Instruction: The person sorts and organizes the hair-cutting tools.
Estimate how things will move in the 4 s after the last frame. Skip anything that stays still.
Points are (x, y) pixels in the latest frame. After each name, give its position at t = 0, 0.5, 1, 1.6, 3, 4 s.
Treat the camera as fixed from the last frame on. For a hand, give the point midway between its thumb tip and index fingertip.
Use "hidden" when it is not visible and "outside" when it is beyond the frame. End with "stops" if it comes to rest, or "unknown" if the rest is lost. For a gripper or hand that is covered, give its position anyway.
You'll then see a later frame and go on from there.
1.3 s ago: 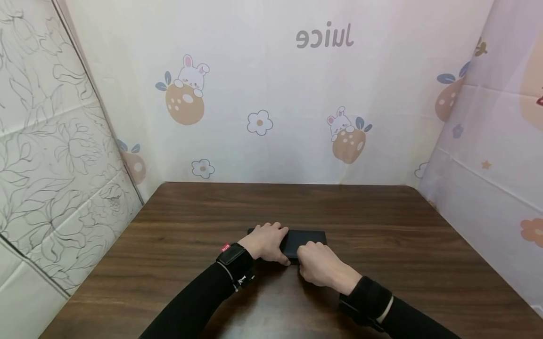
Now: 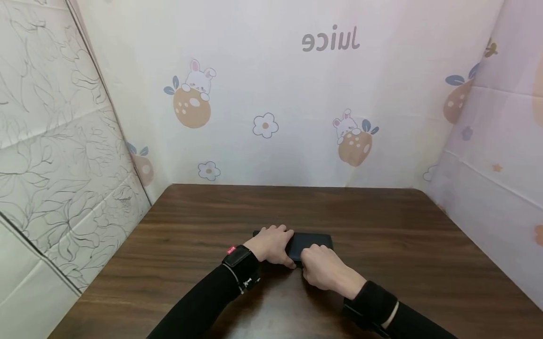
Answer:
left hand: (303, 250) (303, 250) (303, 250) (303, 250) (305, 258) (308, 273)

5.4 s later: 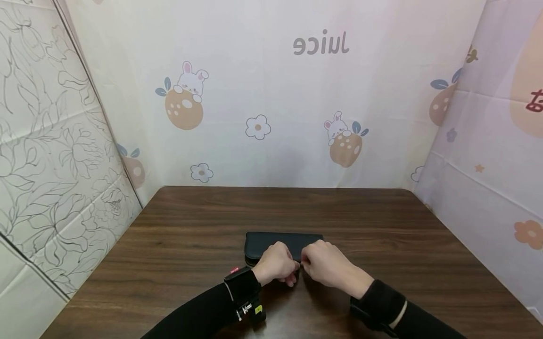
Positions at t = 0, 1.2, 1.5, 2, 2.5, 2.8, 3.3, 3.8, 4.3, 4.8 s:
left hand: (305, 275) (300, 272) (301, 272) (300, 272) (299, 272) (299, 273) (299, 271) (298, 271) (295, 266) (294, 269)
right hand: (313, 267) (308, 252) stops

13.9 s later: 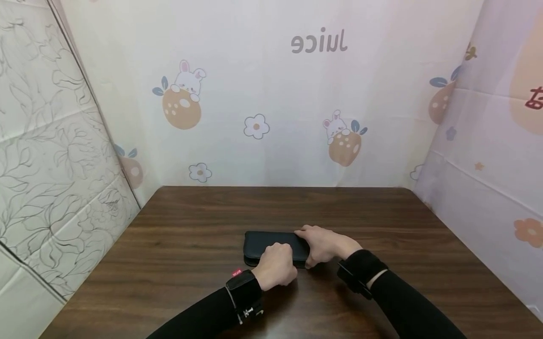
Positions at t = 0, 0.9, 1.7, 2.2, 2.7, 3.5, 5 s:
left hand: (300, 270) (297, 274) (300, 274) (295, 275) (287, 273) (274, 268) (263, 271)

